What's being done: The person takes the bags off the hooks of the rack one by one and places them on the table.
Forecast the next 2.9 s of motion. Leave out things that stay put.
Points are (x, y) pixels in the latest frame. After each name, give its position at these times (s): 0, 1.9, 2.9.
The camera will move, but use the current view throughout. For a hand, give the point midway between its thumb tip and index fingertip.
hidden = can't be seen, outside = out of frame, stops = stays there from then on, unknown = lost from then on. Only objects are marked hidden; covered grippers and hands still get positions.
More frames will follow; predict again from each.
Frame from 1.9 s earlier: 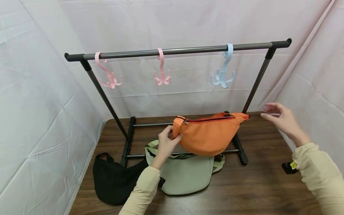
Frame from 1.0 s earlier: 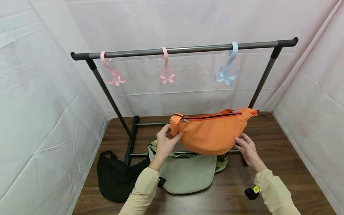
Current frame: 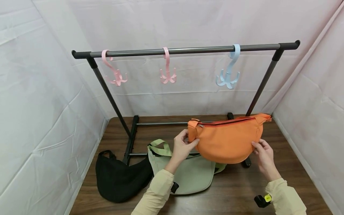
orange crossbody bag: (228, 140) (264, 170) (262, 173)
left hand: (193, 135) (224, 153) (224, 158)

